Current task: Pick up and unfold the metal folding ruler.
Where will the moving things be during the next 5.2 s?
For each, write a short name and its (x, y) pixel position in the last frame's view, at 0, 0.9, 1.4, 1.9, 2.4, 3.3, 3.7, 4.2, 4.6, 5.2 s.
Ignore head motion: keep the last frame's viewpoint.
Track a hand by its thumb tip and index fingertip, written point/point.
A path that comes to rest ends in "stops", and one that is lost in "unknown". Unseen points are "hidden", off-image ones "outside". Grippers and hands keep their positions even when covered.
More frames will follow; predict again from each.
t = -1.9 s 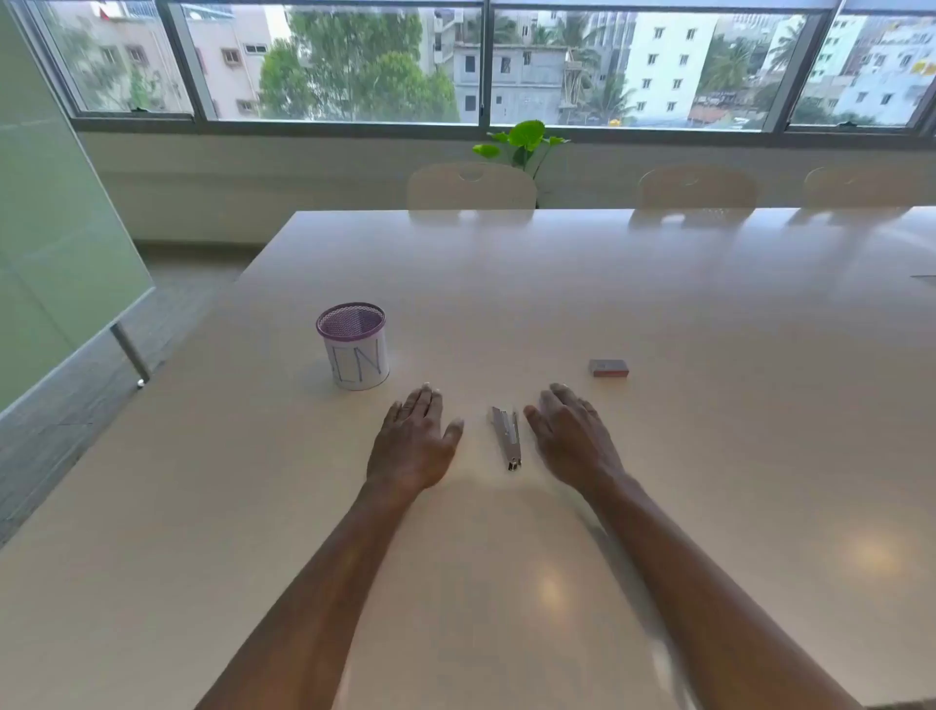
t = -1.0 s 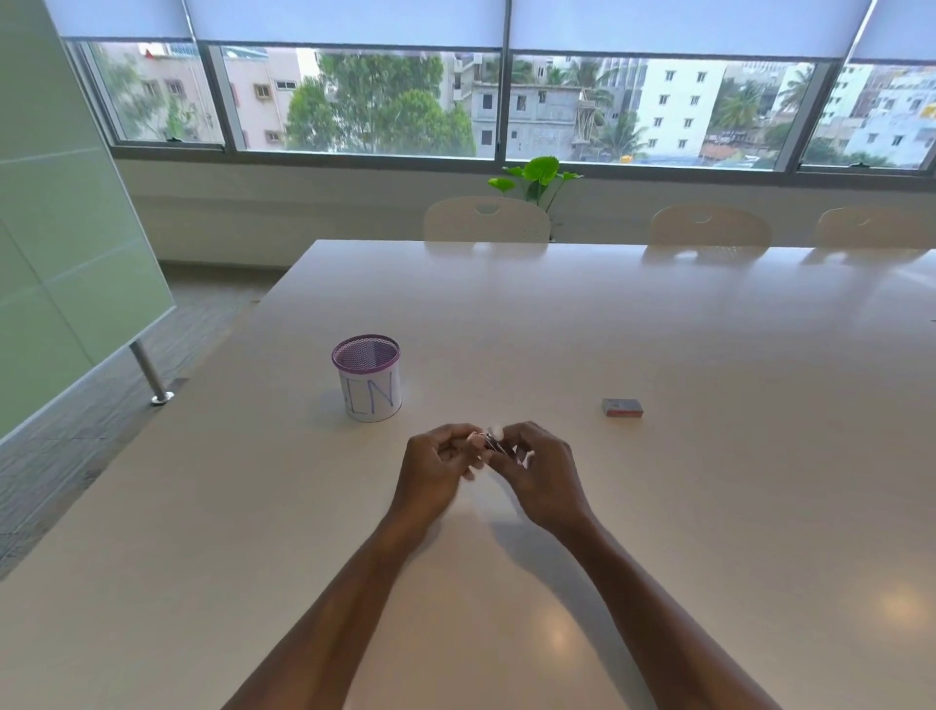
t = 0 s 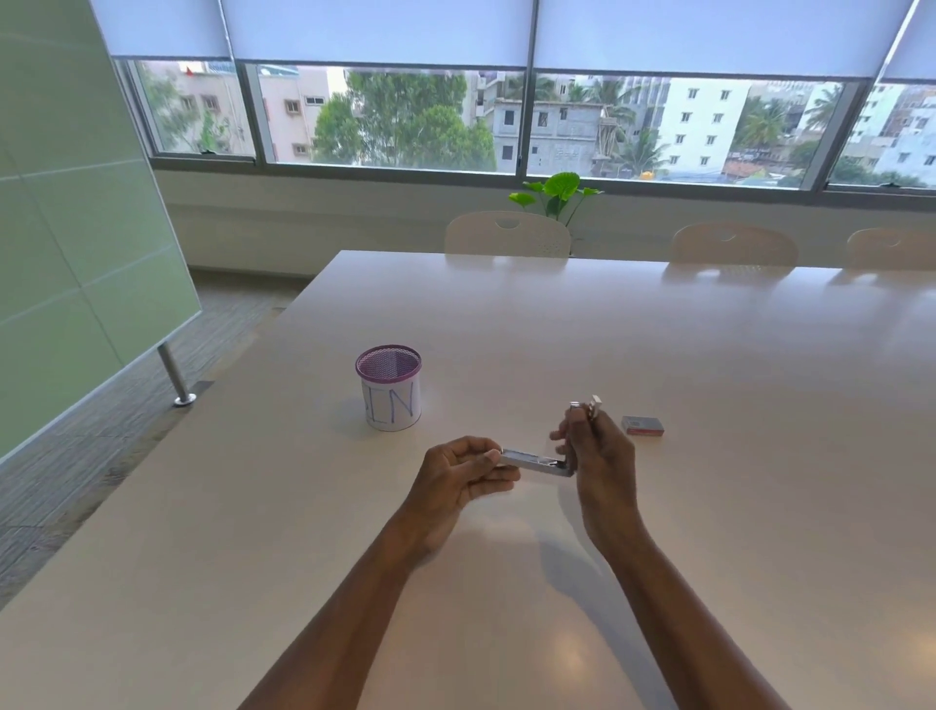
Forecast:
silver metal stapler: (553, 461) (520, 488) (520, 489) (519, 494) (510, 485) (514, 493) (513, 495) (501, 494) (515, 460) (525, 453)
left hand: (503, 456)/(504, 452) (518, 456)/(538, 470) (521, 455)/(539, 471) (520, 458)/(537, 479) (516, 452)/(531, 471) (521, 459)/(531, 488) (521, 460)/(535, 488) (516, 456)/(526, 483) (515, 464)/(500, 479) (524, 460)/(512, 464)
right hand: (574, 409)/(559, 426) (534, 431)/(535, 415) (529, 437)/(520, 419) (526, 444)/(524, 448) (526, 441)/(518, 454) (541, 442)/(535, 448) (526, 457)/(535, 446) (552, 432)/(527, 454) (550, 443)/(507, 467) (559, 438)/(503, 463)

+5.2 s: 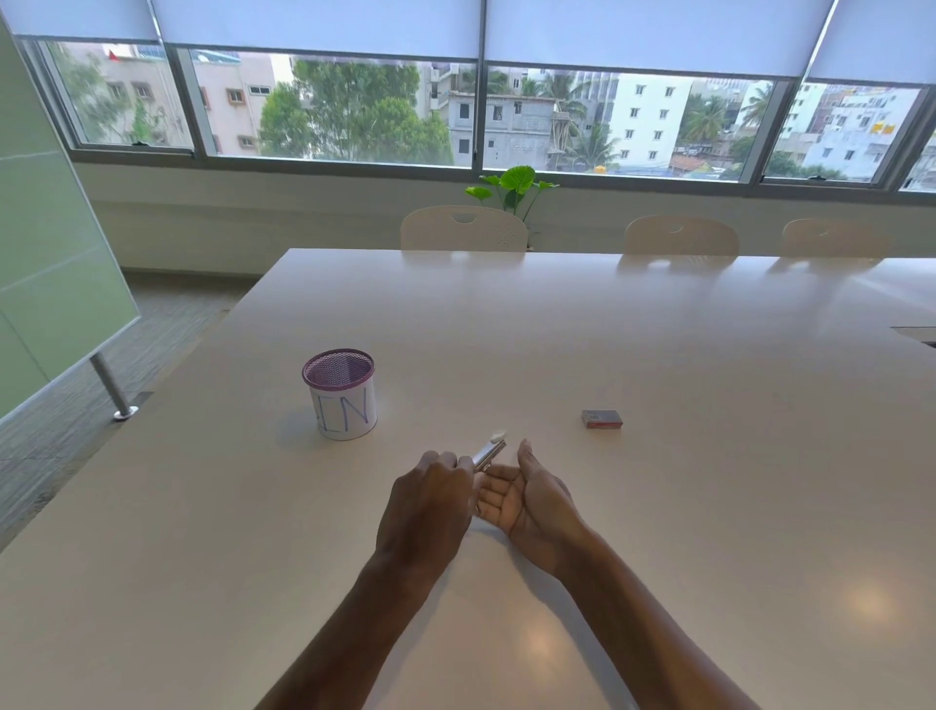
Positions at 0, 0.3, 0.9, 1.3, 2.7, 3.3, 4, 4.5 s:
silver metal stapler: (484, 457) (492, 463) (477, 500) (473, 502) (471, 449) (460, 457) (468, 481) (468, 484)
left hand: (483, 464)/(471, 469) (480, 504)/(470, 503) (484, 462)/(498, 497) (477, 460)/(502, 485) (469, 455)/(465, 479) (445, 438)/(451, 447) (432, 493)/(429, 482) (433, 495)/(430, 480)
right hand: (519, 438)/(463, 468) (533, 436)/(467, 464) (506, 442)/(470, 453) (487, 464)/(474, 463) (533, 436)/(474, 463) (472, 485)/(475, 478) (499, 492)/(491, 480) (510, 477)/(512, 456)

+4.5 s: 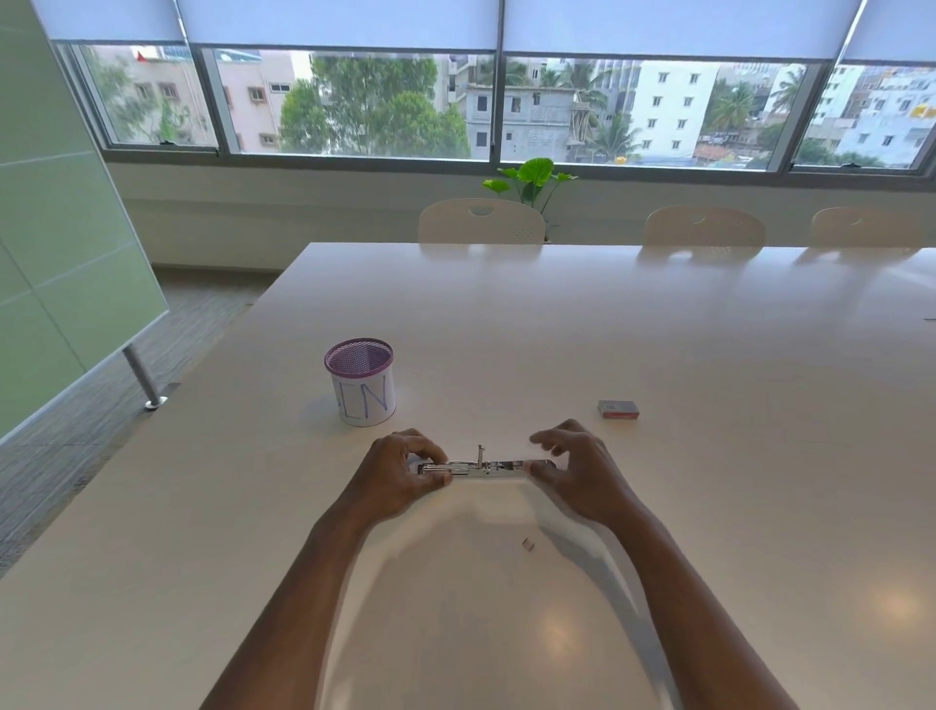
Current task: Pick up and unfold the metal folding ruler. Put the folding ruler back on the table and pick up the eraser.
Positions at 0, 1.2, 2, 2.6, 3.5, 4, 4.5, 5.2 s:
small grey and red staple box: (619, 410) (619, 410) (619, 410) (619, 410) (635, 390) (626, 398) (621, 392) (630, 385)
small clump of staples: (528, 545) (379, 346) hidden hidden hidden hidden hidden hidden
left hand: (450, 480)/(447, 466) (392, 467)/(379, 434) (395, 468)/(383, 431) (394, 471)/(382, 436) (576, 406)/(589, 396) (609, 390)/(602, 391) (604, 388)/(603, 398) (622, 376)/(620, 379)
right hand: (526, 464)/(528, 443) (385, 360)/(379, 356) (498, 342)/(491, 340) (646, 418)/(648, 400) (636, 411)/(640, 396) (625, 421)/(631, 401) (644, 399)/(643, 392) (645, 397)/(628, 399)

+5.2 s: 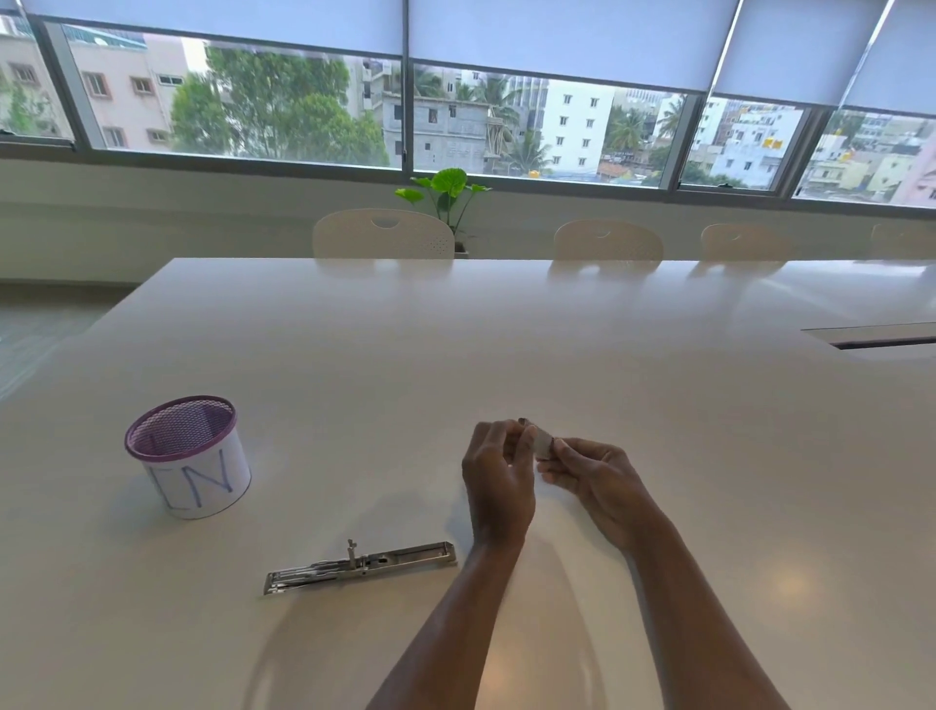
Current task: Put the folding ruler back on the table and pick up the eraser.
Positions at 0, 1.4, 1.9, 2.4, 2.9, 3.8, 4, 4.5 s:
small grey and red staple box: (537, 439) (526, 439) (523, 438) stops
left hand: (527, 426)/(525, 429) (501, 426)/(499, 431) stops
right hand: (555, 445)/(537, 448) (553, 445)/(545, 444) (556, 438)/(548, 438) (557, 430)/(552, 429) (548, 432)/(547, 434) (569, 425)/(549, 435) (545, 427)/(531, 435) (541, 430)/(542, 441)

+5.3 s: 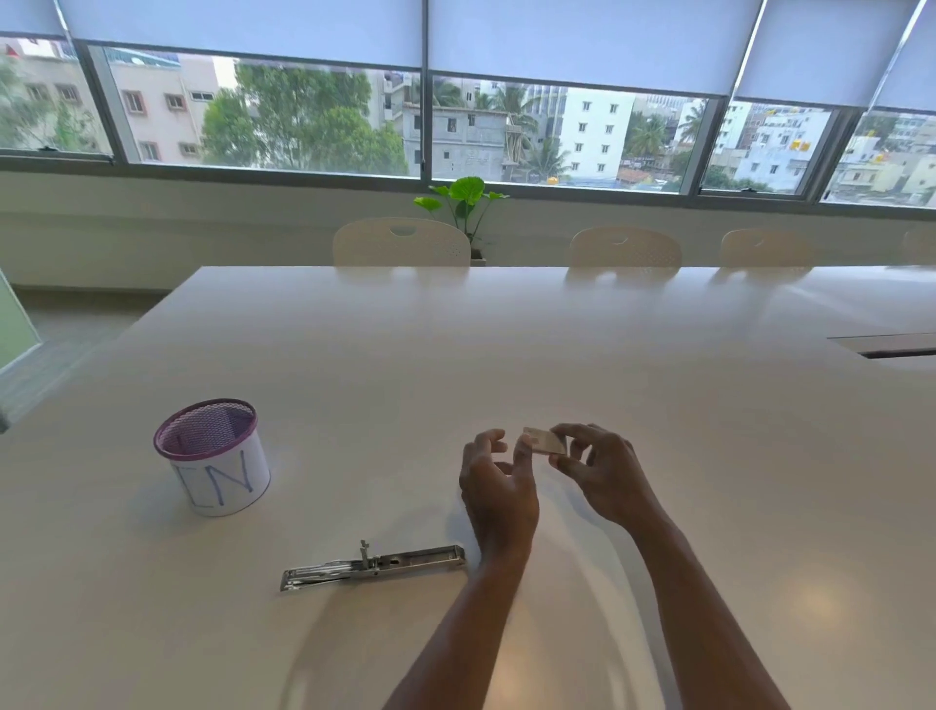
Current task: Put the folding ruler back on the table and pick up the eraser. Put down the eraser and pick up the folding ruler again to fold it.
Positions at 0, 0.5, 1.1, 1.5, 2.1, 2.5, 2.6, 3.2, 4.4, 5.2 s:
silver metal stapler: (373, 567) (373, 567) (373, 567) (372, 575) (339, 619) (342, 629) (344, 630) (344, 621) (337, 605) (304, 562)
small grey and red staple box: (544, 441) (537, 476) hidden hidden hidden (525, 489) stops
thin strip of staples: hidden hidden hidden hidden hidden (416, 546) (413, 544) (404, 527) (289, 562) hidden
left hand: (520, 433)/(505, 431) (309, 487)/(317, 467) (314, 583)/(301, 541) (316, 577)/(316, 562) (288, 546)/(291, 536) (297, 552)/(305, 538) (297, 552)/(305, 540) (291, 547)/(296, 541) (282, 546)/(288, 531) (278, 536)/(295, 517)
right hand: (552, 456)/(549, 430) (555, 481)/(561, 444) (471, 528)/(469, 519) (459, 507)/(440, 520) (441, 516)/(432, 512) (415, 567)/(422, 550) (417, 567)/(420, 548) (410, 538)/(405, 538) (290, 565)/(293, 565) (256, 581)/(283, 564)

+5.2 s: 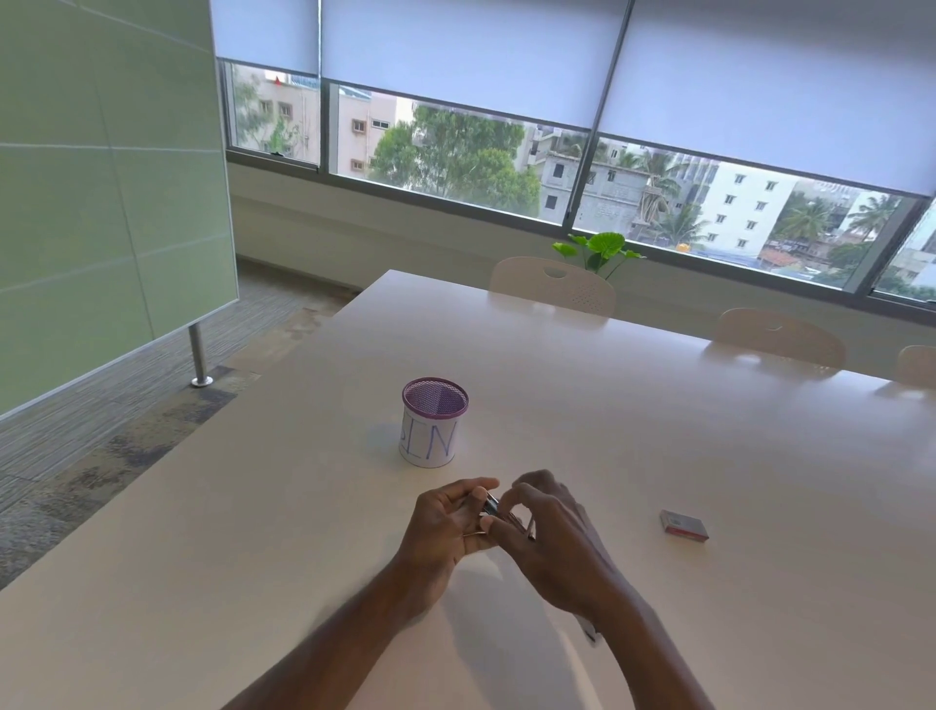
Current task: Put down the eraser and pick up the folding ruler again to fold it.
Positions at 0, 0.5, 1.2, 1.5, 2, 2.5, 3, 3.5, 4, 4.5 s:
silver metal stapler: (505, 518) (499, 516) (533, 550) (534, 551) (535, 554) (513, 522) (514, 520) (578, 489) (618, 485) (625, 478)
left hand: (484, 493)/(499, 483) (478, 507)/(504, 481) (471, 487)/(484, 462) (474, 487)/(488, 466) (478, 491)/(492, 470) (474, 490)/(485, 476) (502, 501)/(508, 477) (456, 491)/(456, 460) (447, 506)/(443, 481) (443, 506)/(441, 483)
right hand: (486, 517)/(495, 513) (471, 507)/(482, 492) (527, 523)/(516, 515) (517, 520)/(517, 512) (515, 516)/(516, 521) (568, 545)/(550, 518) (503, 538)/(517, 495) (556, 496)/(571, 470) (589, 464)/(628, 451) (609, 458)/(626, 468)

